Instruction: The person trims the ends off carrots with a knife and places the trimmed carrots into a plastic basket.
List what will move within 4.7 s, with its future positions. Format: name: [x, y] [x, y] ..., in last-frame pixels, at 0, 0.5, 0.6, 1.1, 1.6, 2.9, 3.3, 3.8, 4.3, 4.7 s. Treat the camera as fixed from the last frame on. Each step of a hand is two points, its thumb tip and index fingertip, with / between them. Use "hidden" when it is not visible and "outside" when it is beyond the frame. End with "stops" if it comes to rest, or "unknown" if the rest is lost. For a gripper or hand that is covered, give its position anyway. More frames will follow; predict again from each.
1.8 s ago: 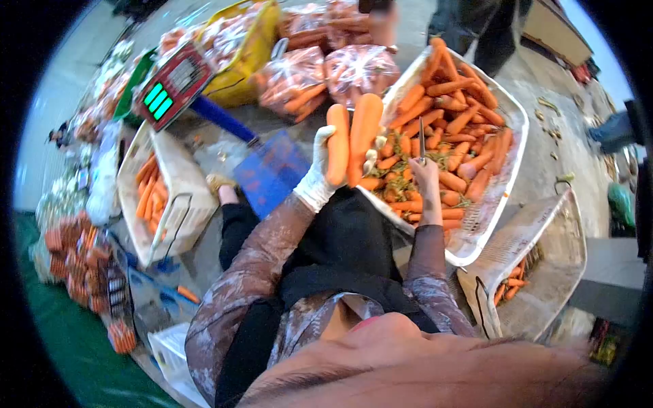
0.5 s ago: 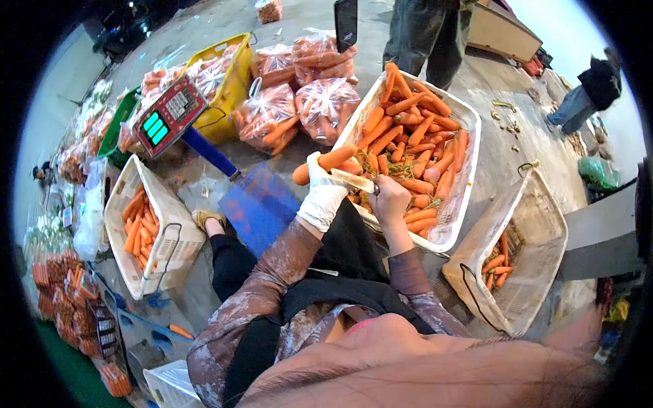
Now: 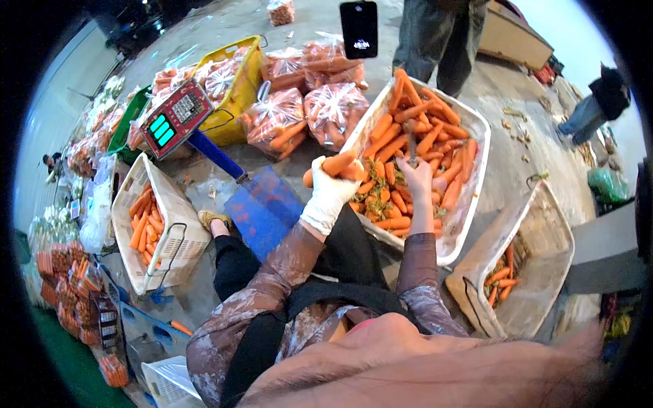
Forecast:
small knife: [412, 148] [399, 161] [396, 165] [378, 183] [403, 192] [372, 185] [419, 184] [397, 187] [390, 183] [382, 180]
black smartphone: [359, 30] [359, 25] [353, 29] [328, 193] [361, 187] hidden [379, 221] [379, 221] [380, 219] [364, 212]
pair of carrots: [336, 167] [252, 172] [242, 174] [192, 214] [198, 239] [346, 166] [360, 174] [197, 215] hidden hidden
left hand: [323, 156]/[341, 155] [235, 171]/[253, 158] [224, 176]/[239, 160] [186, 218]/[198, 197] [182, 246]/[197, 222] [337, 156]/[355, 158] [356, 163]/[375, 165] [185, 211]/[195, 205] [211, 243]/[220, 239] [243, 253]/[252, 253]
right hand: [400, 161]/[404, 165] [352, 45]/[362, 50] [350, 53]/[358, 62] [346, 210]/[348, 207] [374, 202]/[375, 208] [388, 179]/[391, 190] [415, 189]/[417, 195] [395, 198]/[402, 200] [390, 222]/[394, 216] [394, 213]/[398, 211]

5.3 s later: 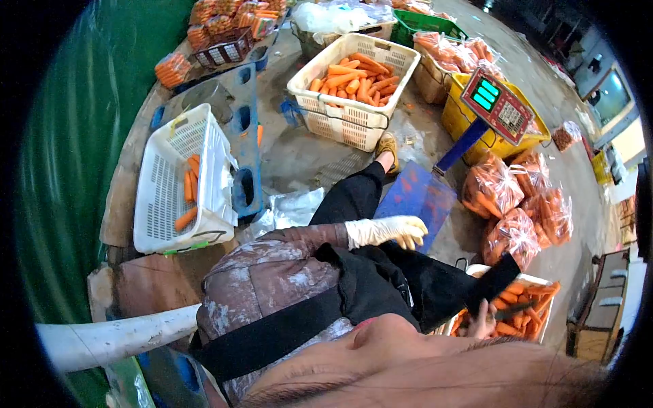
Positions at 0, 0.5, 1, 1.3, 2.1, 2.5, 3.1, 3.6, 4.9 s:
small knife: [512, 309] [427, 247] [438, 247] [489, 336] [461, 316] [459, 317] [499, 342] [492, 328] [487, 320]
black smartphone: [493, 284] [396, 226] [223, 158] hidden hidden hidden hidden hidden hidden
thick carrot: hidden hidden hidden [466, 342] [466, 342] [466, 342] [471, 323] [473, 319] [475, 309]
left hand: [421, 233]/[425, 234] [346, 197]/[358, 200] [318, 143]/[321, 140] [417, 150]/[418, 149] [356, 135]/[356, 131] [506, 289]/[508, 291] [483, 318]/[497, 311] [481, 323]/[486, 318] [486, 321]/[491, 314]
right hand: [482, 301]/[483, 301] [407, 240]/[409, 244] [415, 257]/[412, 257] [471, 329]/[467, 327] [448, 322]/[458, 320] [452, 325]/[458, 320] [485, 332]/[491, 334] [488, 335]/[487, 337] [485, 334]/[484, 336]

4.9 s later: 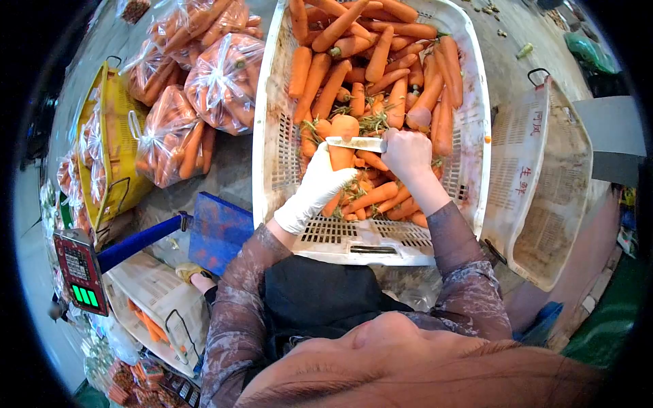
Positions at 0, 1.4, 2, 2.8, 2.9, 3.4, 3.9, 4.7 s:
small knife: [357, 143] [364, 173] [391, 126] [346, 170] [343, 162] [387, 149] [340, 165] [384, 113]
thick carrot: [342, 151] [318, 148] [301, 159] hidden hidden hidden hidden hidden
short carrot: hidden hidden hidden hidden hidden [345, 177] [330, 182] [356, 221]
long carrot: hidden hidden hidden [397, 139] [397, 139] [397, 139] [397, 139] [374, 138]
left hand: [356, 171]/[344, 143] [334, 192]/[345, 150] [299, 153]/[322, 143] [120, 347]/[116, 331] [113, 322]/[115, 303] [363, 189]/[362, 169] [341, 198]/[337, 175] [351, 224]/[366, 198]
right hand: [386, 144]/[389, 142] [378, 156]/[393, 169] [383, 125]/[386, 128] [363, 178]/[371, 170] [355, 174]/[366, 167] [381, 156]/[394, 162] [363, 174]/[362, 171] [390, 152]/[398, 148]

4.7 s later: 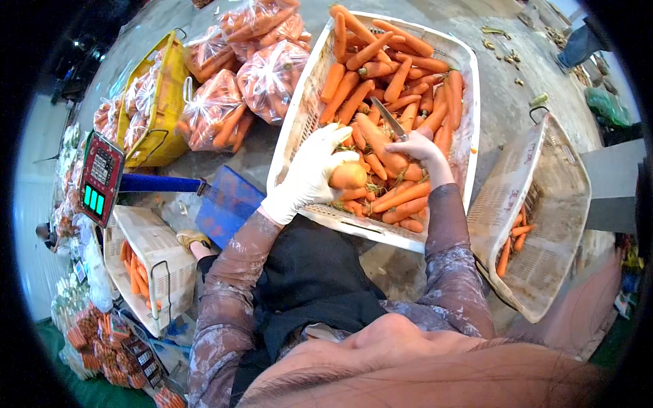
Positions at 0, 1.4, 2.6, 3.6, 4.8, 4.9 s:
small knife: [390, 120] [382, 135] [312, 186] [397, 158] hidden hidden
short carrot: [348, 175] [260, 148] [282, 180] hidden hidden hidden
long carrot: [381, 143] [282, 136] [262, 168] [122, 306] [310, 157] [252, 182]
left hand: [344, 180]/[357, 156] [236, 143]/[282, 115] [240, 178]/[272, 162] [108, 271]/[113, 261] [324, 190]/[318, 163] [234, 165]/[242, 149]
right hand: [390, 152]/[398, 151] [389, 145]/[395, 143] [323, 170]/[337, 176] [410, 178]/[418, 170] [421, 175]/[425, 175] [419, 178]/[421, 177]

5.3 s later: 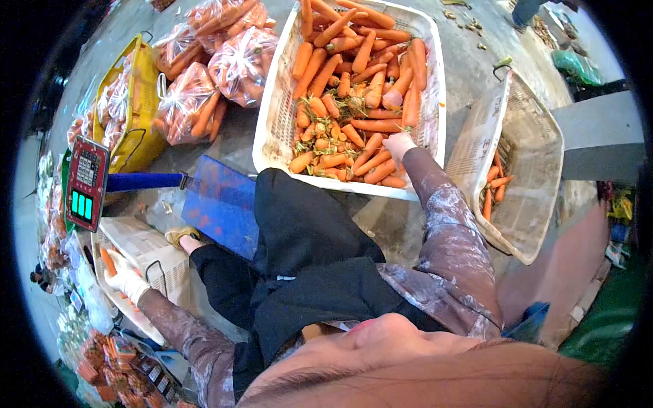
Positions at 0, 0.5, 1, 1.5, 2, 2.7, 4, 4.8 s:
small knife: hidden hidden hidden [365, 120] [391, 107] [338, 140] [346, 111] [373, 120]
large tapered carrot: hidden hidden [415, 161] [339, 121] [309, 115] [305, 121] [314, 123] [321, 124]
left hand: [108, 256]/[106, 251] [179, 197]/[184, 192] [330, 145]/[332, 144] [338, 116]/[330, 116] [283, 104]/[315, 96] [284, 110]/[309, 106] [288, 109]/[320, 106] [297, 110]/[333, 112]
right hand: [399, 168]/[390, 148] [397, 172]/[398, 155] [407, 165]/[414, 154] [353, 151]/[359, 147] [374, 149]/[381, 136] [365, 148]/[378, 151] [371, 119]/[383, 125] [366, 121]/[375, 124]

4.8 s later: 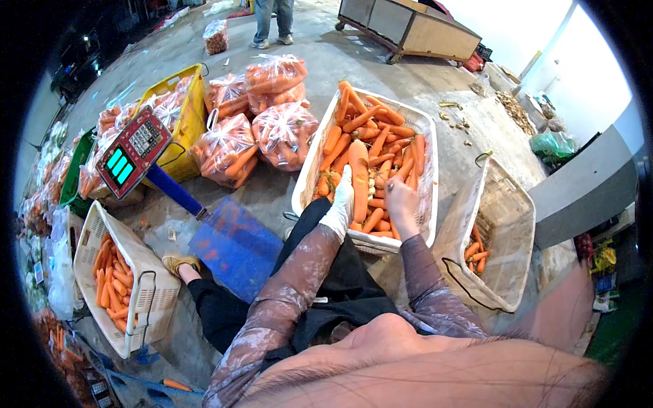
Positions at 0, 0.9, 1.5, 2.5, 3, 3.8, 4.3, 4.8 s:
small knife: [391, 184] [391, 158] [398, 194] [396, 186] [396, 182] [387, 203] [395, 206] [384, 210]
large tapered carrot: [358, 178] [377, 175] [327, 186] [342, 175] [342, 179] [337, 189] [336, 198] [336, 198]
left hand: [345, 164]/[367, 172] [383, 183]/[377, 175] [307, 170]/[330, 174] [337, 179]/[338, 167] [339, 195]/[335, 163] [314, 170]/[334, 171] [311, 167]/[346, 168] [315, 169]/[342, 174]
right hand: [386, 184]/[391, 187] [406, 170]/[411, 170] [386, 210]/[393, 216] [383, 193]/[383, 203] [380, 188]/[378, 200] [357, 223]/[368, 210] [381, 218]/[385, 214] [369, 223]/[362, 225]

